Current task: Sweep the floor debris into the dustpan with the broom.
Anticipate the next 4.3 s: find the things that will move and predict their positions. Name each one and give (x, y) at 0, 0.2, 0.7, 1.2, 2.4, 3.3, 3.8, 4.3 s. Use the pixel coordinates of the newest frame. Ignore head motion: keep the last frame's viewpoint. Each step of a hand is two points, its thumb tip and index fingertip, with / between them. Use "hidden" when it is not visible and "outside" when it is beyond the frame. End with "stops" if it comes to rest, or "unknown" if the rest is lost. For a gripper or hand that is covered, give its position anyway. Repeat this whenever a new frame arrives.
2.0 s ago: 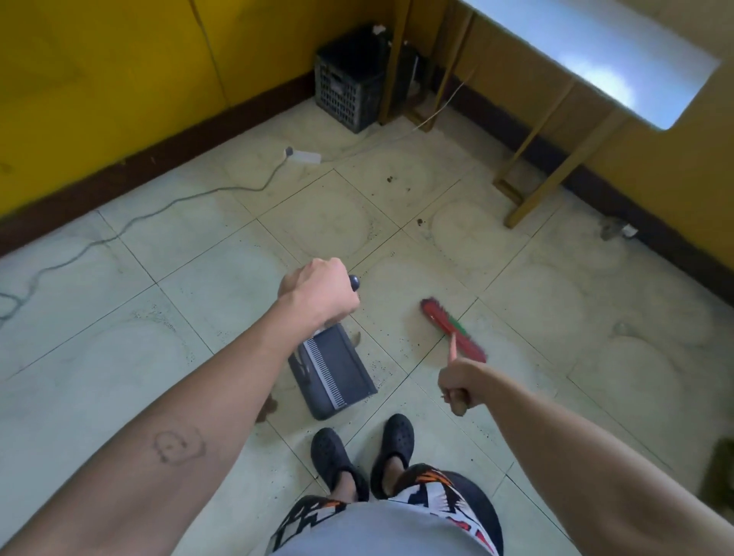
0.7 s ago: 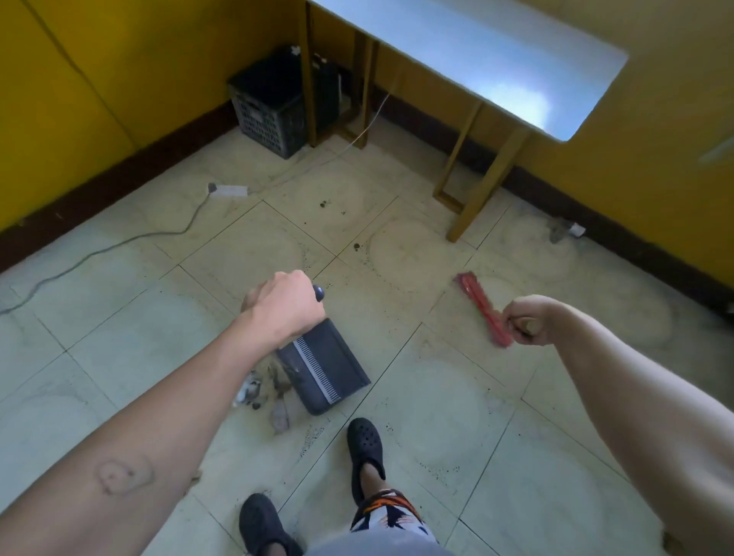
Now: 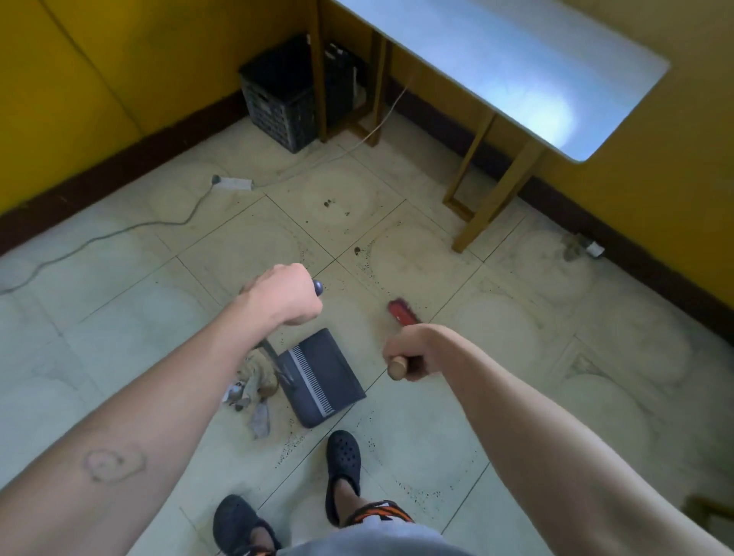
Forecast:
red broom: (405, 316) (366, 347) (333, 305) (386, 251) (300, 106) (253, 149) (329, 136) (293, 210)
gray long-handled dustpan: (320, 377) (295, 390) (258, 402) (269, 333) (269, 176) (266, 159) (269, 173) (225, 248)
left hand: (308, 298)/(295, 299) (286, 280)/(277, 288) (229, 266)/(212, 277) (221, 224)/(202, 230) (243, 145)/(235, 157) (231, 138)/(231, 151) (241, 150)/(241, 154) (176, 181)/(166, 191)
right hand: (395, 363)/(395, 362) (386, 322)/(381, 324) (412, 275)/(401, 285) (408, 280)/(406, 267) (351, 144)/(346, 149) (341, 160)/(331, 157) (402, 164)/(406, 171) (349, 242)/(352, 239)

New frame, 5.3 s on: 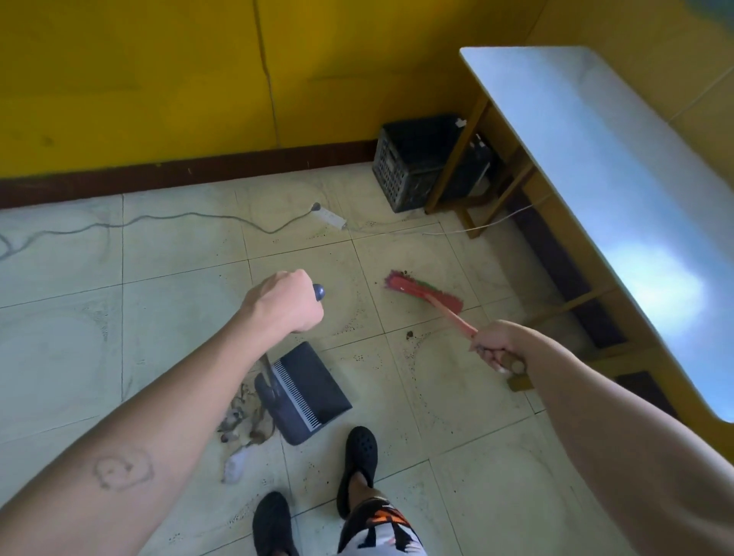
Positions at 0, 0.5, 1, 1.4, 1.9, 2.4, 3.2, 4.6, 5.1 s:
red broom: (431, 298) (495, 247) (488, 269) (438, 323) (283, 422) (107, 512) (465, 538) outside outside
gray long-handled dustpan: (303, 392) (402, 301) (391, 318) (332, 369) (103, 522) outside outside outside outside
pile of paper scraps and debris: (244, 421) (244, 421) (244, 421) (244, 421) (244, 421) (209, 418) (250, 432) stops
left hand: (310, 296)/(294, 305) (384, 253)/(382, 260) (384, 264)/(376, 272) (329, 295)/(319, 298) (117, 389)/(99, 393) (2, 448)/outside (339, 528)/(329, 528) outside (313, 549)/(304, 540)
right hand: (477, 353)/(480, 352) (523, 294)/(524, 297) (510, 333)/(511, 341) (464, 377)/(457, 351) (267, 513)/(268, 523) (162, 492)/(161, 487) outside outside outside

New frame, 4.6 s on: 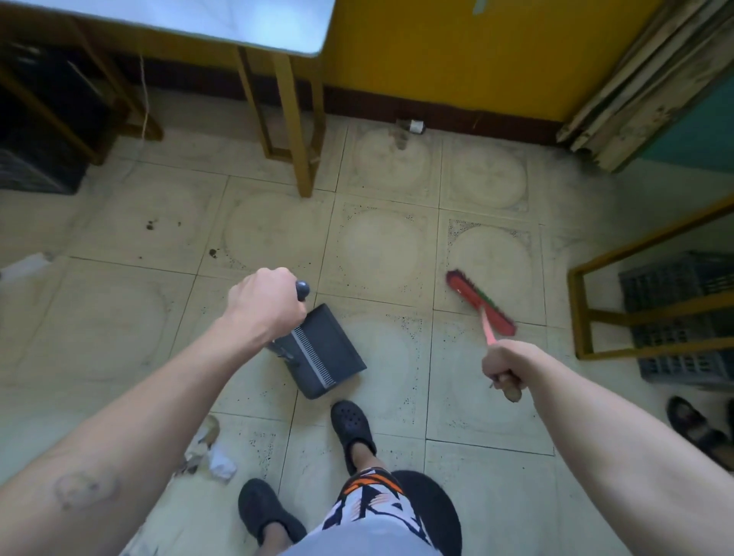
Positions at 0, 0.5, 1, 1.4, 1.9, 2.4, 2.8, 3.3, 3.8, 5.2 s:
red broom: (482, 310) (315, 398) (94, 432) outside (54, 410) (153, 406) outside outside outside outside
gray long-handled dustpan: (320, 352) (120, 460) outside outside outside outside outside outside outside outside
pile of paper scraps and debris: (203, 447) (203, 447) (203, 447) (203, 447) (203, 447) (203, 447) (203, 447) outside outside outside
left hand: (296, 288)/(290, 290) (72, 415)/(67, 421) outside outside outside outside outside outside outside unknown
right hand: (503, 370)/(502, 354) (288, 372)/(281, 365) (139, 474)/(136, 472) (37, 409)/(44, 427) (125, 387)/(116, 392) (203, 450)/(213, 419) outside outside outside outside

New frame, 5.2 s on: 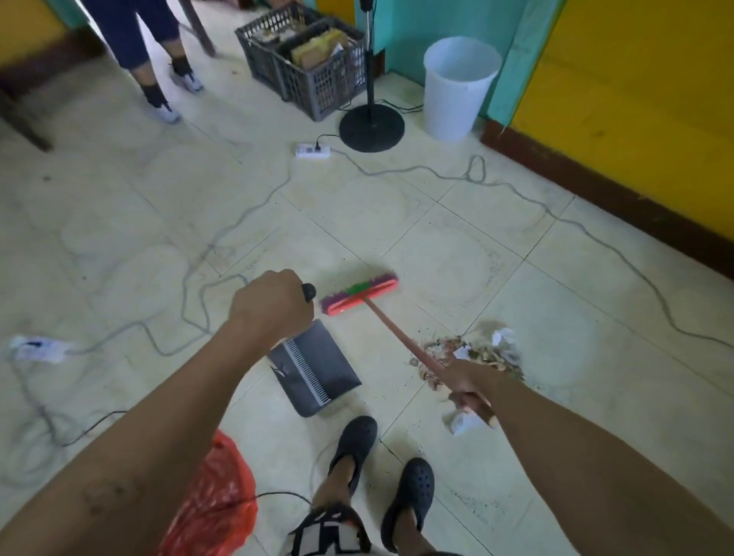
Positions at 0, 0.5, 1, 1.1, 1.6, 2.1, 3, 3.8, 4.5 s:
red broom: (367, 300) (450, 347) (548, 401) (554, 404) (568, 349) (593, 370) (528, 419) (571, 422) (497, 439)
gray long-handled dustpan: (314, 368) (405, 399) (456, 424) (459, 427) (465, 427) (453, 412) (421, 400) (420, 380) (394, 380)
pile of paper scraps and debris: (476, 358) (508, 392) (546, 431) (552, 433) (559, 426) (559, 426) (519, 437) (499, 424) (456, 431)
left hand: (300, 291)/(286, 307) (394, 316)/(388, 331) (459, 344)/(461, 360) (461, 345)/(462, 361) (464, 348)/(459, 358) (442, 345)/(437, 357) (467, 334)/(447, 342) (426, 332)/(412, 336) (442, 333)/(425, 335)

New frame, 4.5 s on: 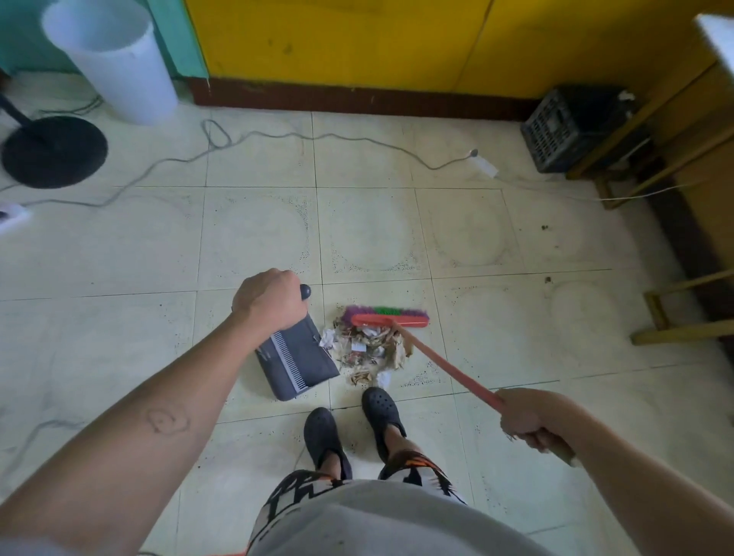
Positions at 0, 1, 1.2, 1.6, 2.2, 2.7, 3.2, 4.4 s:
red broom: (396, 326) (421, 339) (401, 343) (351, 347) (298, 336) (330, 278) (328, 319) (420, 301)
gray long-handled dustpan: (296, 359) (296, 358) (296, 358) (288, 366) (272, 373) (254, 368) (246, 363) (323, 330)
pile of paper scraps and debris: (367, 347) (364, 345) (357, 349) (328, 362) (274, 372) (259, 353) (257, 351) (315, 316)
left hand: (300, 290)/(288, 303) (303, 305)/(299, 309) (302, 304)/(294, 309) (302, 306)/(294, 310) (274, 302)/(265, 312) (226, 297)/(218, 308) (231, 283)/(223, 300) (238, 293)/(230, 315)
right hand: (518, 422)/(510, 421) (435, 430)/(431, 422) (418, 424)/(411, 415) (369, 421)/(366, 408) (382, 391)/(393, 385) (419, 345)/(421, 344) (410, 386)/(415, 387) (485, 372)/(490, 372)

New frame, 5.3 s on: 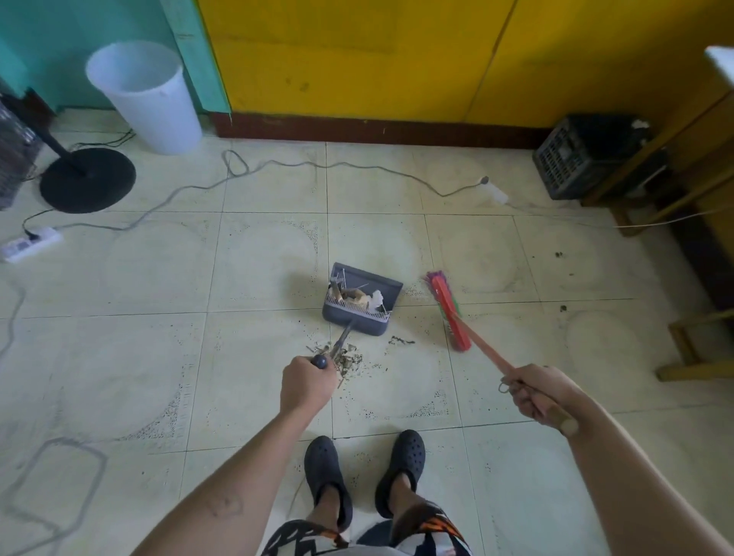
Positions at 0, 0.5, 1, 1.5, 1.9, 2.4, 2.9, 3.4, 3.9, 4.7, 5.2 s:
red broom: (454, 318) (456, 310) (457, 305) (445, 292) (411, 275) (319, 265) (192, 291) (74, 327) (138, 329) (285, 331) (304, 353)
gray long-handled dustpan: (361, 299) (368, 294) (355, 283) (350, 293) (324, 320) (232, 378) (173, 407) (127, 417) (145, 408) (233, 413) (253, 448)
pile of paper scraps and debris: (357, 298) (362, 292) (350, 283) (348, 291) (318, 316) (226, 372) (169, 405) (125, 423) (142, 408) (229, 409) (250, 444)
left hand: (323, 359)/(324, 381) (310, 306)/(308, 338) (327, 330)/(327, 355) (310, 294)/(313, 319) (247, 283)/(242, 306) (172, 320)/(169, 341) (93, 369)/(84, 392) (99, 366)/(86, 389) (122, 343)/(110, 368) (160, 357)/(156, 369) (145, 360)/(133, 375)
right hand: (508, 384)/(509, 383) (507, 383)/(509, 383) (504, 382)/(504, 382) (497, 375)/(497, 375) (463, 350)/(464, 349) (389, 329)/(388, 331) (285, 339)/(282, 342) (190, 354)/(188, 351) (287, 344)/(286, 344) (426, 380)/(429, 383) (446, 387)/(443, 379)

